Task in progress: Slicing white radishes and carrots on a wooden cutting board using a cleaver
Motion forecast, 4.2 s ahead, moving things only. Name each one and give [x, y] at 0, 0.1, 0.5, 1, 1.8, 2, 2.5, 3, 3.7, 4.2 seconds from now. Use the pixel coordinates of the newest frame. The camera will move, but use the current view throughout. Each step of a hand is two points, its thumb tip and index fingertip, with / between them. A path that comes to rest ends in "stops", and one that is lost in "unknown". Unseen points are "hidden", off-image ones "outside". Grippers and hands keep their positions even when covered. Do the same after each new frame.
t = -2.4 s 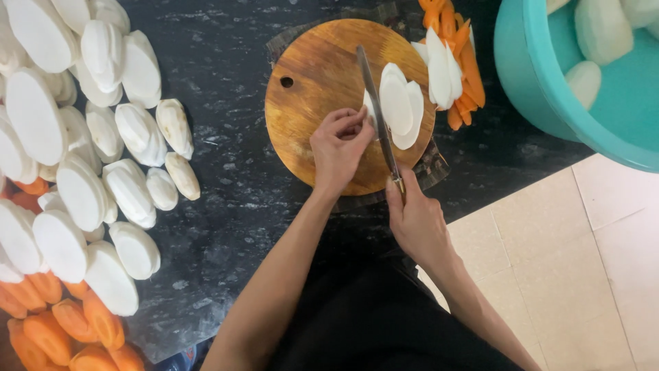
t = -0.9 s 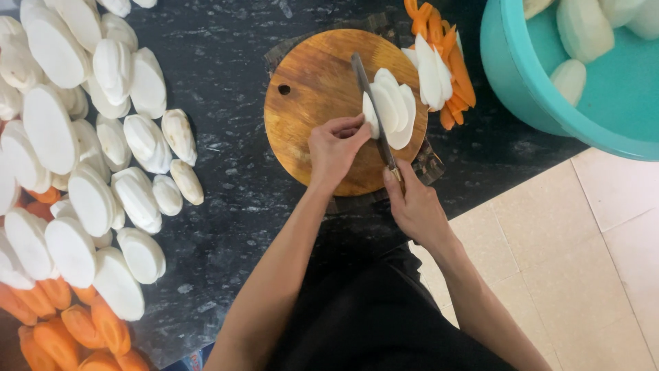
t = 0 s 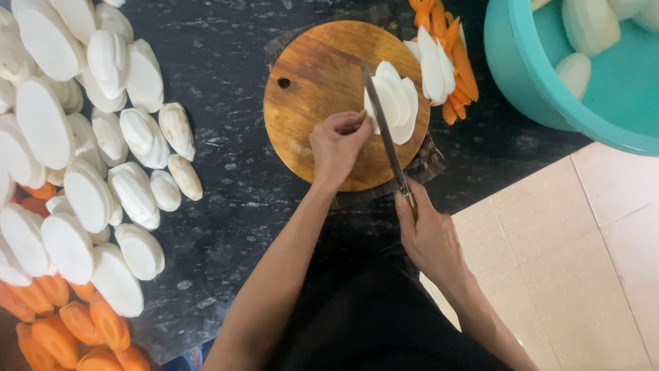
cleaver with wooden handle: [387, 142] [386, 140] [382, 135] [376, 124] [427, 153] [423, 160] [388, 164] [235, 99] [351, 88] [458, 187]
stack of small radish slices: [373, 109] [372, 110] [370, 108] [370, 108] [383, 101] [386, 98] [350, 91] [169, 40] [141, 20] [141, 20]
stack of oval radish slices: [402, 105] [402, 105] [402, 105] [402, 105] [402, 105] [402, 105] [402, 105] [402, 105] [402, 105] [404, 88]
left hand: [373, 122]/[364, 114] [372, 121]/[364, 113] [368, 122]/[365, 115] [370, 121]/[366, 116] [386, 123]/[364, 110] [383, 122]/[364, 106] [367, 109]/[350, 90] [196, 53]/[176, 38] [208, 33]/[191, 25] [430, 106]/[391, 68]
right hand: [395, 195]/[395, 179] [392, 195]/[391, 179] [389, 185]/[390, 173] [383, 174]/[388, 167] [437, 193]/[424, 197] [434, 201]/[417, 200] [401, 191]/[385, 197] [254, 114]/[245, 111] [375, 124]/[379, 154] [470, 221]/[457, 231]

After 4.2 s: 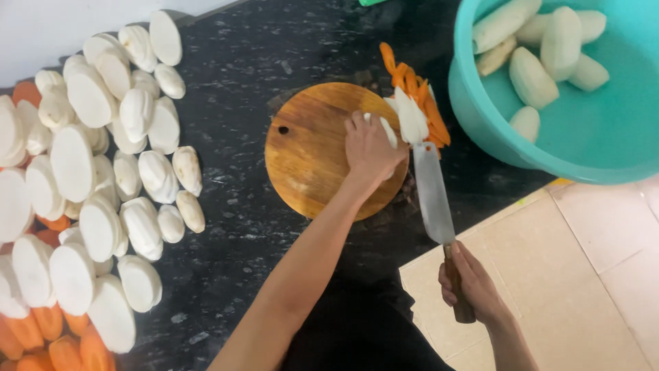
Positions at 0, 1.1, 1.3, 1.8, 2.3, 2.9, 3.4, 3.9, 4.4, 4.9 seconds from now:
cleaver with wooden handle: [438, 214] [397, 197] [383, 190] [273, 177] [260, 169] [357, 124] [335, 153] [341, 132] [350, 150] [358, 170]
stack of oval radish slices: [384, 131] [369, 128] [361, 124] [221, 129] [187, 108] [192, 123] stops
long peeled white radish: [506, 23] [506, 23] [506, 23] [506, 23] [506, 23] [506, 23] [506, 22] [529, 24] [305, 142] [339, 170]
left hand: [407, 146]/[373, 116] [384, 150]/[366, 125] [377, 142]/[358, 120] [250, 146]/[233, 131] [206, 133]/[208, 128] [503, 69]/[505, 47] [511, 42]/[495, 14] [557, 25]/outside [300, 141]/[278, 163] [343, 153]/[321, 134]
right hand: [450, 245]/[441, 256] [414, 224]/[394, 219] [403, 218]/[385, 219] [291, 183]/[283, 191] [282, 180]/[279, 187] [374, 159]/[365, 159] [379, 180]/[375, 181] [371, 176]/[367, 188] [362, 177]/[354, 175] [360, 205]/[362, 193]

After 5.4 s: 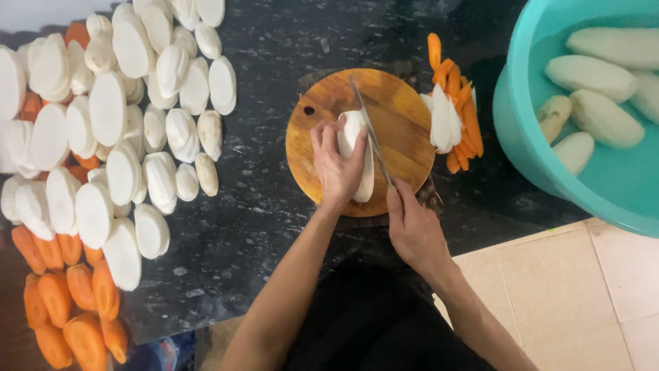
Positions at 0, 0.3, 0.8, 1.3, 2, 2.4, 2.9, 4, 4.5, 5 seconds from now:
cleaver with wooden handle: [379, 155] [378, 153] [380, 162] [379, 149] [382, 166] [373, 146] [372, 146] [381, 152] [370, 152] [367, 146]
long peeled white radish: [356, 155] [358, 153] [356, 147] [354, 147] [353, 142] [353, 139] [351, 143] [349, 140] [345, 139] [346, 131]
right hand: [390, 190]/[387, 175] [390, 189]/[387, 173] [386, 203]/[390, 194] [388, 184]/[388, 176] [396, 212]/[396, 201] [381, 182]/[383, 182] [383, 185]/[380, 175] [393, 190]/[392, 181] [379, 194]/[378, 181] [374, 183]/[377, 178]

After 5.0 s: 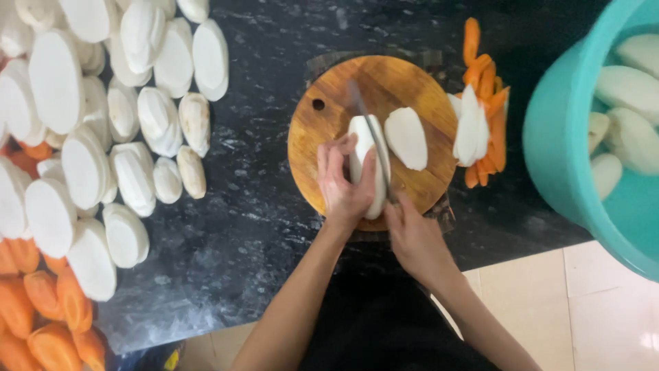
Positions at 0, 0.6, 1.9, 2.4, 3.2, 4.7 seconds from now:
cleaver with wooden handle: [379, 160] [439, 194] [411, 197] [421, 188] [421, 190] [413, 199]
long peeled white radish: [369, 165] [364, 181] [345, 180] stops
stack of uneven radish slices: [407, 138] [407, 138] [378, 114] [381, 122] [377, 100] [369, 116]
left hand: [375, 151]/[357, 146] [374, 152]/[361, 125] [398, 133]/[385, 96] [347, 117]/[357, 92] [374, 152]/[386, 130] [377, 116]/[363, 84]
right hand: [385, 206]/[386, 195] [454, 237]/[435, 227] [421, 234]/[413, 220] [428, 226]/[419, 225] [429, 228]/[419, 217] [430, 231]/[416, 212]

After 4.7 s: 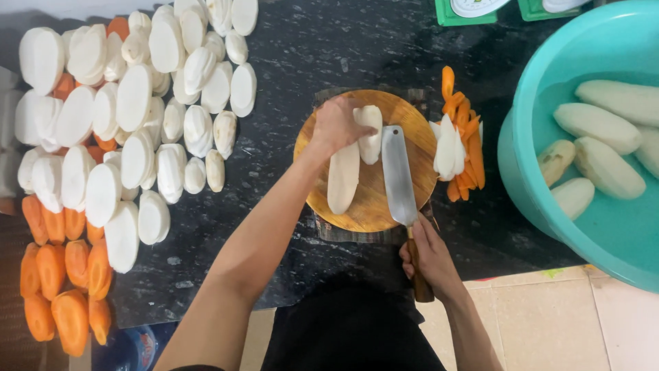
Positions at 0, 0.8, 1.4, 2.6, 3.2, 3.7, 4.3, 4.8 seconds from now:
cleaver with wooden handle: [402, 196] [386, 174] [258, 237] [401, 192] [399, 173] [390, 158] [392, 175] [382, 160]
long peeled white radish: [343, 175] [343, 175] [343, 175] [372, 168] [376, 161] [377, 162] [375, 159] [373, 158]
stack of uneven radish slices: [369, 132] [364, 102] [205, 196] [184, 228] stops
left hand: [374, 132]/[364, 107] [367, 116]/[359, 87] [219, 212]/[201, 203] [387, 165]/[373, 141] [382, 155]/[370, 138] [383, 156]/[370, 138] [379, 156]/[368, 137] [378, 156]/[366, 137]
right hand: [415, 221]/[406, 210] [402, 195]/[392, 184] [281, 245]/[273, 244] [396, 230]/[406, 211] [402, 210]/[404, 196] [396, 201]/[398, 187] [397, 216]/[399, 207] [388, 195]/[392, 191]

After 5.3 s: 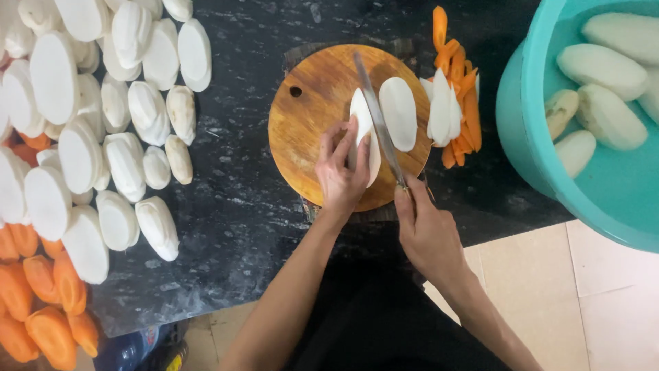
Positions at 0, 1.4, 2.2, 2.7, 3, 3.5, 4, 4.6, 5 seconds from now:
cleaver with wooden handle: [385, 140] [388, 145] [377, 142] [376, 143] [381, 165] [373, 147] [441, 144] [427, 168] [415, 176]
long peeled white radish: [364, 137] [362, 136] [362, 137] [362, 139] [359, 140] [361, 136] [349, 139] [340, 150] [340, 150]
left hand: [367, 139]/[355, 119] [363, 140]/[351, 120] [362, 140]/[350, 121] [363, 140]/[351, 123] [360, 141]/[349, 126] [364, 138]/[351, 121] [362, 141]/[359, 116] [421, 134]/[386, 96] [413, 126]/[395, 87]
right hand: [395, 189]/[396, 171] [393, 188]/[393, 172] [387, 195]/[388, 174] [384, 192]/[386, 173] [393, 218]/[396, 197] [379, 187]/[382, 174] [450, 187]/[439, 183] [438, 195]/[419, 194] [426, 199]/[407, 195]

